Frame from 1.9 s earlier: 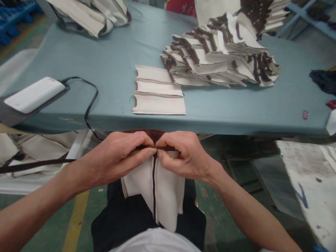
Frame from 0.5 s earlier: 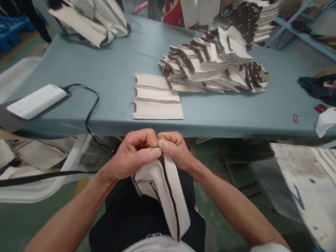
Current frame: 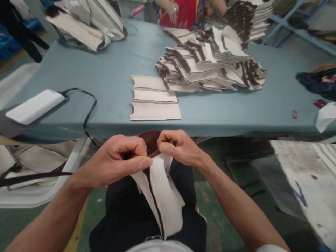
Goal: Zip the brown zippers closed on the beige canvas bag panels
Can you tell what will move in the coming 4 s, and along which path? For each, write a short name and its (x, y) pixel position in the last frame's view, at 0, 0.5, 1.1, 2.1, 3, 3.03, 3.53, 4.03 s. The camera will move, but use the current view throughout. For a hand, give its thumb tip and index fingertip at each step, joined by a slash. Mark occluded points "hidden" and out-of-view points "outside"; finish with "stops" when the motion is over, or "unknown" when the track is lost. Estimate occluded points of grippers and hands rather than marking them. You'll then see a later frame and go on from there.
beige canvas bag panel with brown trim: (159, 185) (158, 178) (168, 172) (159, 159) (164, 171) (164, 171) (156, 179) (147, 183)
left hand: (153, 157)/(132, 168) (143, 156)/(138, 153) (159, 149)/(154, 152) (156, 129)/(150, 144) (149, 140)/(155, 146) (148, 140)/(155, 146) (146, 142)/(145, 150) (150, 152)/(144, 158)
right hand: (154, 145)/(166, 150) (168, 147)/(175, 152) (159, 142)/(169, 147) (154, 140)/(161, 140) (157, 142)/(162, 146) (157, 142)/(162, 146) (153, 150)/(161, 154) (155, 153)/(157, 156)

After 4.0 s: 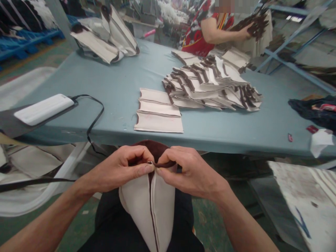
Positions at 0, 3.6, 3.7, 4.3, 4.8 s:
beige canvas bag panel with brown trim: (150, 200) (180, 167) (179, 173) (162, 185) (161, 190)
white fabric strip: (211, 76) (165, 126) (162, 132) (159, 153) (161, 166)
left hand: (155, 166)/(148, 171) (174, 129)/(172, 139) (171, 131)/(169, 138) (162, 148)/(168, 148) (167, 161)/(177, 164)
right hand: (159, 168)/(161, 170) (175, 123)/(174, 129) (177, 129)/(174, 133) (177, 145)/(166, 144) (174, 166)/(168, 159)

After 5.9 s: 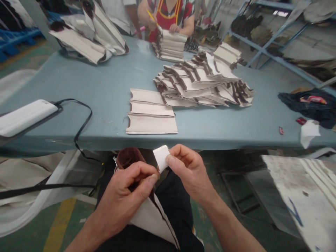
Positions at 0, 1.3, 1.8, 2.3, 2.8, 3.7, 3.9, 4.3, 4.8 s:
beige canvas bag panel with brown trim: (148, 206) (149, 199) (139, 194) (127, 194) (136, 189) (140, 180) (140, 181) (144, 183) (146, 183)
white fabric strip: (161, 157) (153, 166) (151, 171) (144, 188) (152, 177) (143, 164) (143, 166) (143, 168) (145, 169)
left hand: (155, 175)/(157, 182) (153, 172)/(154, 184) (124, 160)/(125, 190) (127, 203)/(129, 208) (125, 175)/(131, 179) (137, 164)/(146, 162) (138, 167)/(146, 167) (140, 167)/(145, 172) (140, 168)/(148, 167)
right hand: (163, 158)/(167, 164) (157, 166)/(154, 160) (149, 170)/(150, 176) (141, 183)/(144, 191) (149, 175)/(152, 179) (144, 165)/(151, 172) (143, 167)/(150, 172) (142, 168)/(151, 172) (145, 167)/(153, 172)

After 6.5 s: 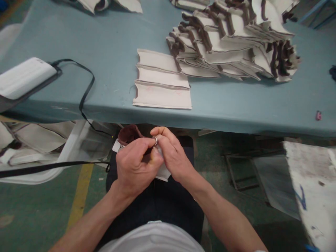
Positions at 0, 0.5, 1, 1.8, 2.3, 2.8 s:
beige canvas bag panel with brown trim: (150, 155) (159, 169) (159, 182) (156, 179) (153, 181) (160, 193)
white fabric strip: (163, 167) (169, 173) (169, 201) (164, 175) (163, 179) (177, 189)
left hand: (153, 148)/(159, 150) (154, 144)/(153, 149) (156, 149)/(154, 159) (141, 140)/(152, 142) (147, 147)/(158, 150) (143, 151)/(156, 152)
right hand: (154, 137)/(151, 136) (158, 123)/(156, 122) (149, 156)/(182, 149) (153, 144)/(162, 151) (156, 139)/(162, 151) (152, 153)/(173, 161)

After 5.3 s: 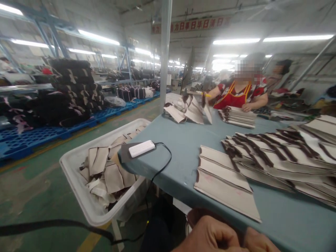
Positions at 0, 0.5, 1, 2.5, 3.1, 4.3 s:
beige canvas bag panel with brown trim: (223, 181) (223, 181) (223, 181) outside outside outside

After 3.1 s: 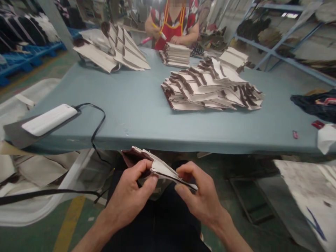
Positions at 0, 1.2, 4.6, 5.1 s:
beige canvas bag panel with brown trim: (160, 172) (146, 179) hidden hidden
left hand: (155, 173)/(160, 176) (152, 175)/(151, 185) unknown
right hand: (176, 182)/(177, 180) (154, 180)/(153, 183) (214, 82)/(218, 75) (216, 76)/(219, 73)

